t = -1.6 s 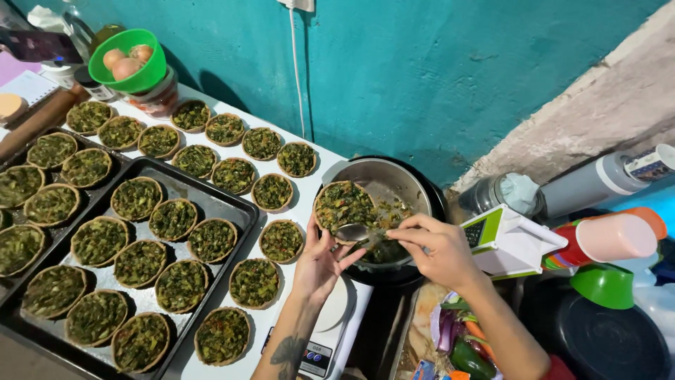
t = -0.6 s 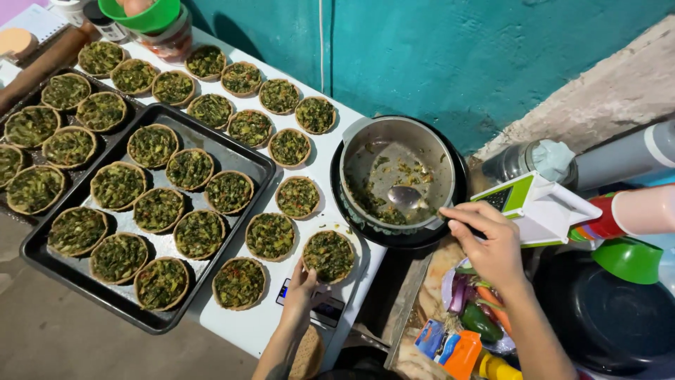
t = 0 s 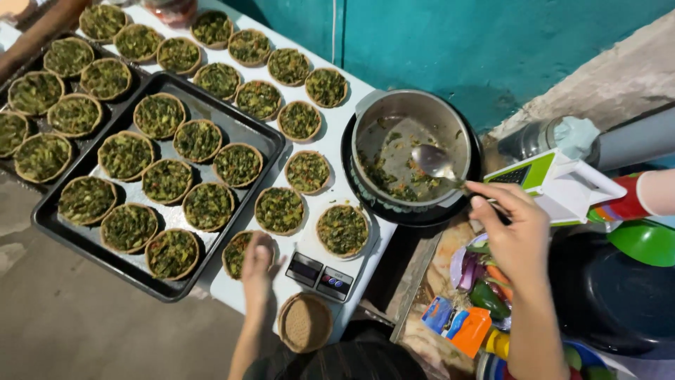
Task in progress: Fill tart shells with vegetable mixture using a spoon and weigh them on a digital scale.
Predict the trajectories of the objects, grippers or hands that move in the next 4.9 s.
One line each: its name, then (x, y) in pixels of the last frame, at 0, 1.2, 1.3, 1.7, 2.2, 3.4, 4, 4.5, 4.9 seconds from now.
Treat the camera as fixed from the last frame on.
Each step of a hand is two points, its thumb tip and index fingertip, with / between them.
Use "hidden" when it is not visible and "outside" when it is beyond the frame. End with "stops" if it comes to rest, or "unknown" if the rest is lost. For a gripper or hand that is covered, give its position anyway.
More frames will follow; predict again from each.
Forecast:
metal spoon with black handle: (460, 184) (464, 191) (467, 189) (384, 232) (374, 226) (432, 188) (438, 195) (398, 185) (428, 173)
vegetable-filled tart: (343, 229) (343, 229) (343, 229) (343, 229) (346, 228) (278, 237) (251, 250) (253, 245) (268, 223)
left hand: (261, 248)/(262, 235) (221, 270)/(227, 258) (226, 269)/(227, 257) (321, 253)/(308, 225) (315, 235)/(316, 221) (248, 252)/(256, 236) (222, 270)/(232, 253) (224, 266)/(235, 252) (240, 245)/(250, 229)
right hand: (472, 204)/(469, 187) (465, 210)/(474, 191) (465, 209)/(475, 191) (386, 244)/(389, 235) (370, 244)/(376, 237) (433, 190)/(437, 185) (445, 185)/(444, 189) (404, 180)/(400, 181) (435, 178)/(435, 172)

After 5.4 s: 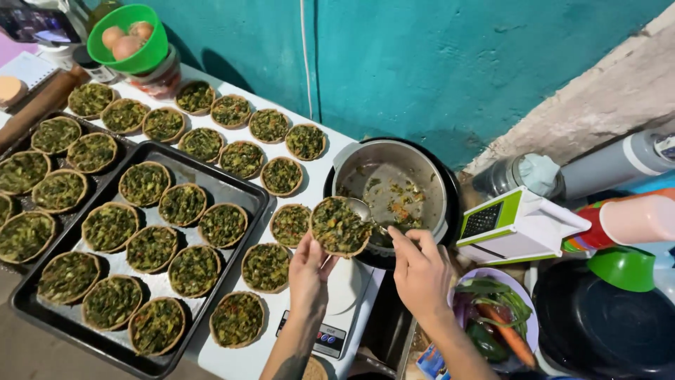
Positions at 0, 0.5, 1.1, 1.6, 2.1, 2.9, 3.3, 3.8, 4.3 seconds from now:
metal spoon with black handle: (383, 227) (392, 223) (433, 222) (386, 234) (396, 225) (397, 222) (389, 232) (381, 248) (404, 230)
vegetable-filled tart: (341, 226) (352, 211) (358, 210) (359, 212) (359, 215) (364, 216) (356, 222) (343, 225) (335, 250)
left hand: (313, 242)/(317, 229) (338, 227)/(332, 215) (337, 224)/(335, 213) (334, 228)/(335, 214) (333, 230)/(335, 214) (333, 229)/(340, 214) (325, 234)/(330, 218) (313, 238)/(320, 223) (304, 262)/(311, 249)
right hand: (397, 246)/(390, 230) (404, 232)/(401, 222) (440, 226)/(437, 215) (406, 252)/(400, 234) (416, 245)/(406, 225) (419, 243)/(407, 224) (410, 253)/(398, 235) (403, 265)/(393, 250) (417, 249)/(416, 234)

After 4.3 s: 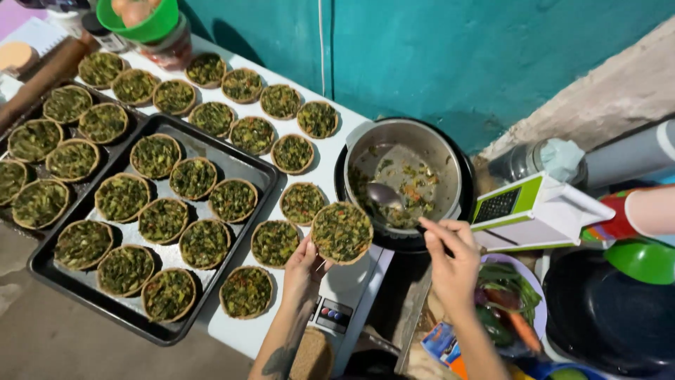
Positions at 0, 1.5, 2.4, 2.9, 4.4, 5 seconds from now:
metal spoon with black handle: (413, 214) (486, 206) (415, 205) (364, 241) (354, 284) (364, 273)
vegetable-filled tart: (342, 232) (336, 254) stops
left hand: (311, 244)/(318, 231) (212, 296)/(227, 283) (257, 283)/(253, 272) (340, 291)/(300, 247) (340, 287)/(296, 243) (345, 286)/(299, 243)
right hand: (426, 234)/(426, 219) (483, 238)/(495, 223) (417, 212)/(416, 205) (383, 258)/(374, 246) (382, 292)/(372, 290) (383, 280)/(378, 274)

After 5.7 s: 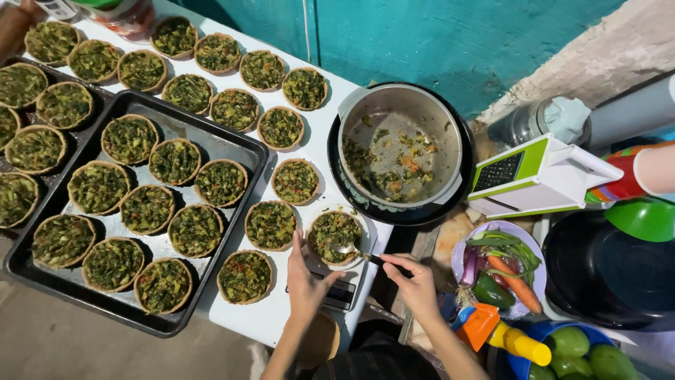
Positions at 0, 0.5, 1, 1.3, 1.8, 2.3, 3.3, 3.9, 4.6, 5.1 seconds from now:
metal spoon with black handle: (367, 255) (439, 196) (418, 203) (375, 231) (358, 255) (358, 257) (428, 198) (411, 193) stops
left hand: (345, 276)/(293, 232) (291, 273)/(252, 250) (242, 280)/(219, 261) (294, 273)/(284, 251) (305, 272)/(294, 251) (305, 273)/(295, 253) (291, 282)/(281, 265) (295, 282)/(286, 265) (295, 280)/(286, 264) (316, 259)/(304, 240)
right hand: (386, 266)/(383, 257) (444, 219)/(450, 202) (426, 226)/(428, 210) (389, 254)/(383, 238) (383, 278)/(371, 263) (383, 277)/(373, 262) (434, 193)/(434, 189) (422, 194)/(436, 192) (419, 207)/(448, 201) (358, 241)/(366, 229)

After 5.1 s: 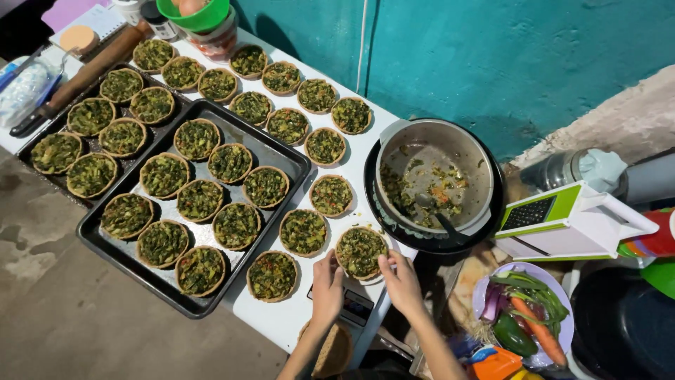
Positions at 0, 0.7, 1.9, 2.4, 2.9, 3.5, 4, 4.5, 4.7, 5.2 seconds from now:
vegetable-filled tart: (362, 252) (304, 181) (300, 160) stops
brown tart shell: (332, 349) (332, 349) (332, 349) (327, 339) (356, 263) (365, 245) stops
left hand: (340, 269)/(332, 250) (276, 183)/(278, 170) (293, 292)/(287, 289) (308, 339)/(297, 336) (335, 260)/(325, 259) (314, 258)/(308, 257) (302, 302)/(298, 295) (313, 320)/(308, 313) stops
right hand: (382, 259)/(391, 250) (326, 192)/(325, 187) (360, 301)/(362, 310) (355, 335)/(357, 343) (377, 278)/(380, 268) (391, 280)/(395, 274) (366, 303)/(385, 294) (360, 302)/(373, 294) (360, 303)/(374, 295) (357, 308)/(366, 318)

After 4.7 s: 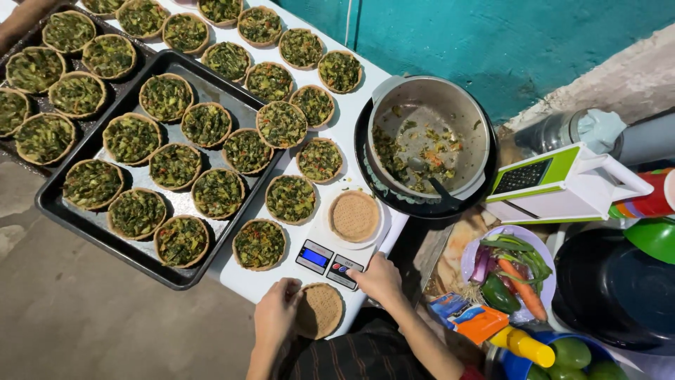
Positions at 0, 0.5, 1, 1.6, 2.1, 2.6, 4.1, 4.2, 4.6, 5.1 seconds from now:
metal spoon with black handle: (432, 182) (432, 182) (434, 177) (428, 111) (406, 164) (416, 153) (374, 213) (373, 212) (386, 187) (446, 128)
left hand: (300, 293)/(295, 285) (300, 295)/(296, 287) (327, 263)/(319, 253) (381, 229)/(374, 201) (399, 210)/(379, 179) (357, 222)/(350, 196) (306, 253)/(297, 228) (308, 253)/(298, 226) (315, 248)/(304, 218) (262, 224)/(257, 204)
right hand: (349, 272)/(363, 264) (346, 277)/(355, 286) (429, 183)/(439, 182) (432, 119)/(427, 114) (412, 167)/(408, 161) (421, 157)/(415, 151) (395, 230)/(381, 212) (394, 231)/(381, 212) (401, 197)/(394, 188) (452, 134)/(450, 126)

